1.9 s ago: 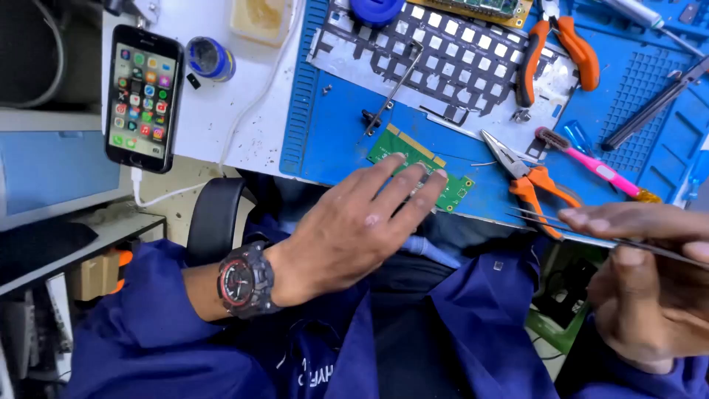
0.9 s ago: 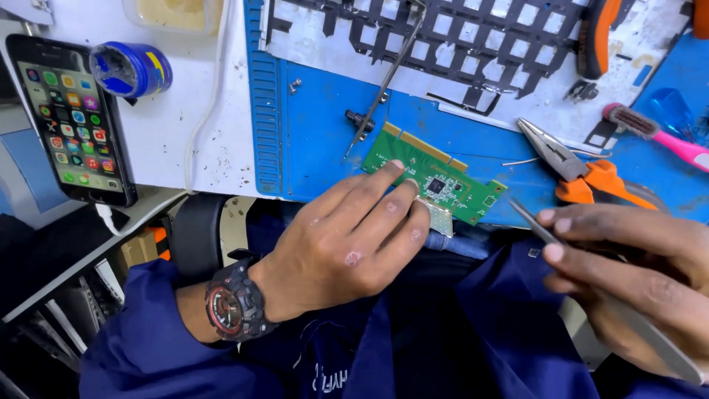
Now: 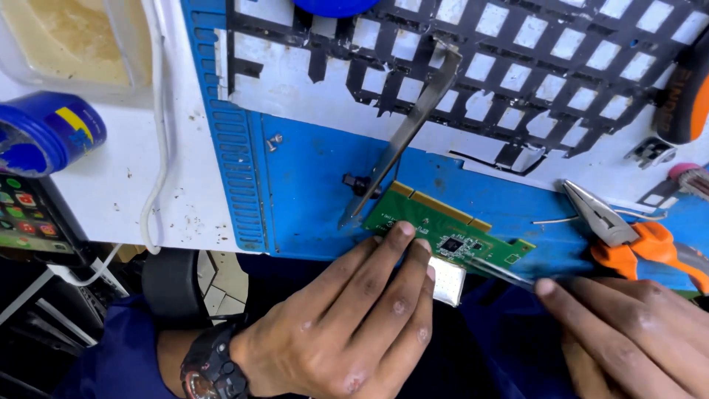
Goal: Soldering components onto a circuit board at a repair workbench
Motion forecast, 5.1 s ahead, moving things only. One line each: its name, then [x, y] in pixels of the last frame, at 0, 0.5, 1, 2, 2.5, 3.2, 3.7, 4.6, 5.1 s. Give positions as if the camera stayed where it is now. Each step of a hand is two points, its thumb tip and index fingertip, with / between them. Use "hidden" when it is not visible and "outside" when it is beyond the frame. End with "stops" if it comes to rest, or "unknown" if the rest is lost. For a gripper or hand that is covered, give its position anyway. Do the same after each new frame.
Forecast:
metal tweezers: [530, 285] [517, 286] [512, 278] [513, 281] [512, 281] [509, 284] [506, 284] [516, 291] [543, 282]
left hand: [433, 295]/[427, 281] [437, 293]/[432, 273] [433, 285]/[431, 268] [437, 285]/[432, 269] [436, 287]/[433, 270] [443, 279]/[436, 268] [445, 278]/[440, 266] [446, 280]/[439, 269] [447, 281]/[439, 273]
right hand: [562, 317]/[536, 283] [551, 311]/[524, 278] [549, 293]/[527, 271] [549, 307]/[529, 273] [543, 302]/[523, 273] [525, 289]/[529, 284] [522, 292]/[532, 276] [525, 302]/[534, 279] [554, 284]/[572, 268]

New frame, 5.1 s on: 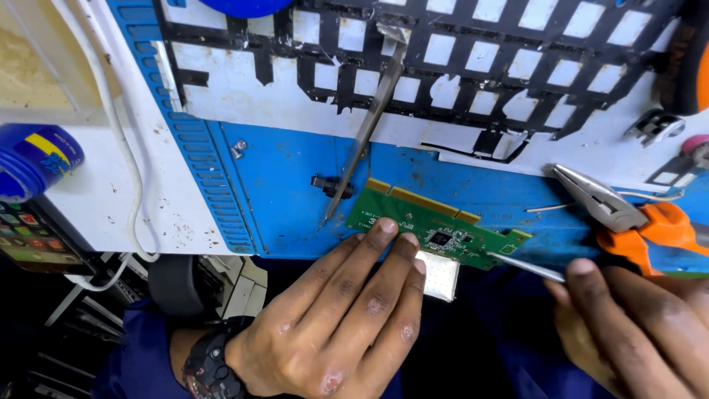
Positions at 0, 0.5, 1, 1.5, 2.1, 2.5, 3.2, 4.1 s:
green circuit board: [438, 225] [420, 234] [414, 238] [415, 240] [416, 241] [417, 245] [427, 240] [423, 297]
metal tweezers: [548, 274] [538, 228] [526, 228] [534, 231] [562, 238] [515, 284] [514, 284] [626, 294]
left hand: [425, 285]/[421, 274] [411, 306]/[402, 284] [410, 312]/[400, 284] [407, 310]/[398, 285] [410, 316]/[401, 286] [411, 322]/[403, 288] [422, 310]/[412, 291] [420, 346]/[402, 337]
right hand: [561, 276]/[581, 259] [570, 245]/[562, 227] [560, 268]/[535, 239] [566, 256]/[554, 238] [610, 243]/[586, 247] [548, 298]/[534, 289] [537, 306]/[537, 285] [653, 313]/[657, 308]

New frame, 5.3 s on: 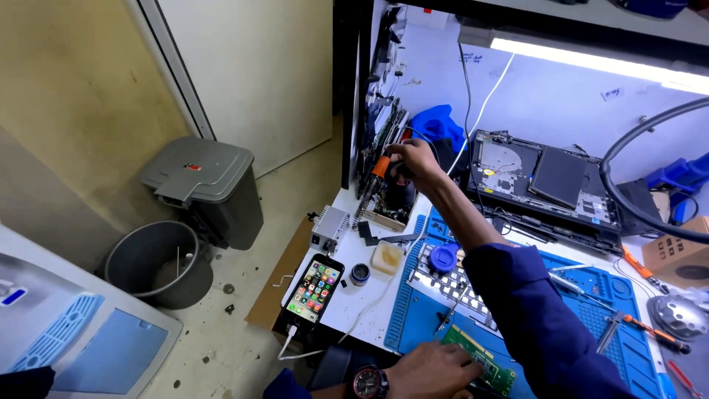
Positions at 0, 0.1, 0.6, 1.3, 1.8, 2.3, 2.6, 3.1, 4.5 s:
green circuit board: [479, 359] [477, 361] [482, 355] [485, 342] [483, 340] [483, 341] [486, 343] [488, 346] [498, 351]
orange and black soldering iron: [383, 165] [385, 165] [454, 164] [560, 334] [540, 336] [536, 339] [539, 340] [534, 342] [534, 344]
left hand: [470, 393]/[478, 369] [466, 395]/[475, 371] [474, 389]/[479, 370] [487, 353]/[481, 358] [490, 352]/[482, 358] [490, 353]/[482, 359] [493, 356]/[483, 359] [495, 360]/[487, 361] [498, 361]/[492, 366]
right hand: [387, 148]/[389, 150] [383, 149]/[385, 154] [464, 147]/[460, 154] [575, 321]/[560, 319] [554, 325]/[539, 324] [550, 329]/[536, 325] [547, 331]/[533, 334] [540, 335]/[528, 336] [534, 330]/[523, 336]

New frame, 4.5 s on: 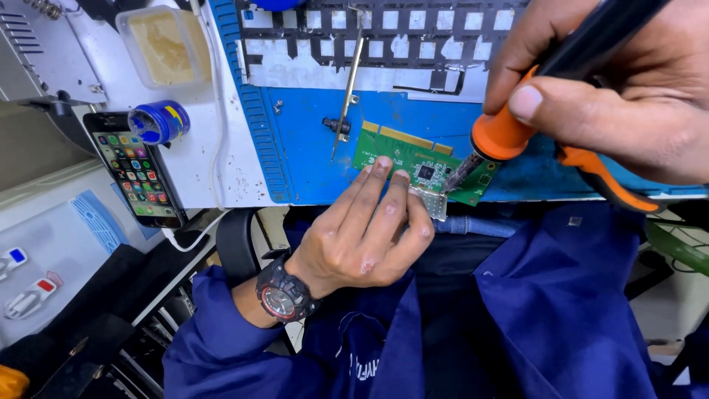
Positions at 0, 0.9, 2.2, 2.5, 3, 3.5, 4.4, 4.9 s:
orange and black soldering iron: [512, 124] [504, 123] [501, 118] [499, 120] [497, 126] [492, 129] [484, 123] [489, 119]
left hand: [415, 202]/[411, 203] [414, 201]/[410, 201] [425, 192]/[420, 198] [421, 189]/[414, 202] [422, 193]/[415, 202] [422, 195]/[413, 206] [421, 191]/[412, 201] [419, 188]/[410, 209]
right hand: [514, 92]/[492, 100] [498, 89]/[481, 99] [496, 83]/[478, 104] [492, 89]/[483, 103] [490, 102]/[484, 114] [484, 103]/[482, 117] [470, 100]/[469, 106] [484, 84]/[470, 99]

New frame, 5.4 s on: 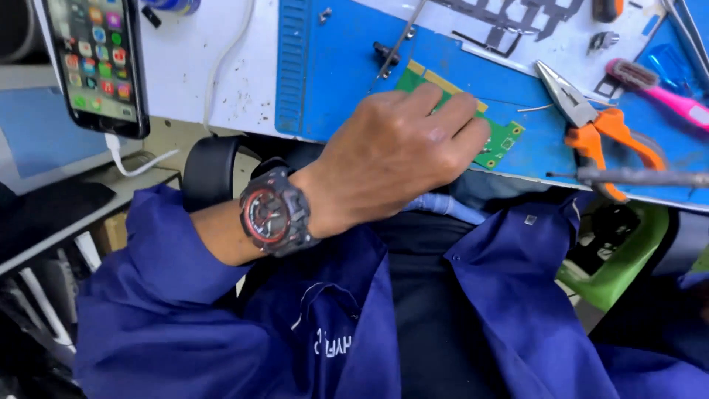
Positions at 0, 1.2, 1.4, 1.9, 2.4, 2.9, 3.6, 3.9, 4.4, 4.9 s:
green circuit board: [460, 115] [515, 119] [518, 121] [528, 118] [542, 133] [495, 147] [481, 138] [477, 141] stops
orange and black soldering iron: hidden [553, 257] [552, 256] [535, 252] outside [674, 246] [656, 218] [660, 209] stops
left hand: [436, 108]/[441, 149] [462, 92]/[475, 111] [464, 90]/[474, 116] [470, 97]/[470, 116] [536, 124]/[509, 127] [520, 116]/[514, 89] [473, 111]/[480, 94] [463, 105]/[470, 100] [422, 107]/[459, 103] [423, 100]/[465, 93]

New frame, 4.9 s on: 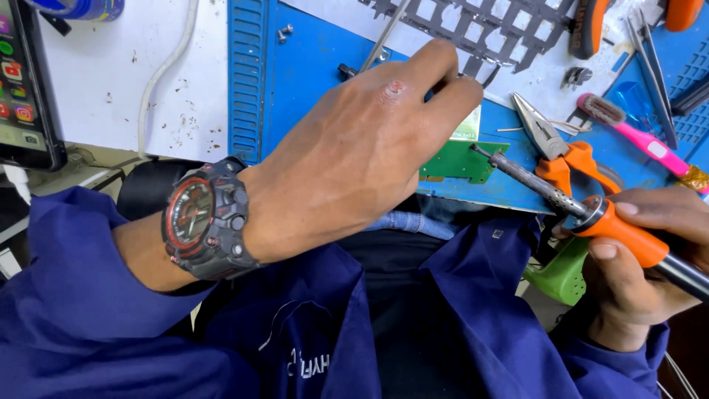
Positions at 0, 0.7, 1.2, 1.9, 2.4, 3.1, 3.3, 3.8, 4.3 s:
green circuit board: [452, 162] [467, 165] [473, 166] [478, 165] [480, 164] [429, 156] stops
orange and black soldering iron: [627, 233] [626, 238] [619, 240] [620, 231] [617, 227] [615, 230] [615, 228] [621, 238] [613, 244]
left hand: [400, 122]/[448, 118] [382, 141]/[453, 127] [385, 139]/[449, 136] [374, 143]/[455, 122] [379, 140]/[434, 145] [422, 103]/[416, 73] [415, 65]/[423, 25] [505, 94]/[543, 40] [535, 264]/[660, 236]
right hand: [601, 239]/[633, 215] [603, 244]/[635, 222] [597, 242]/[631, 223] [600, 230]/[628, 212] [601, 228]/[627, 208] [595, 217]/[622, 204] [596, 218]/[621, 205] [601, 233]/[616, 220] [595, 241]/[602, 230]

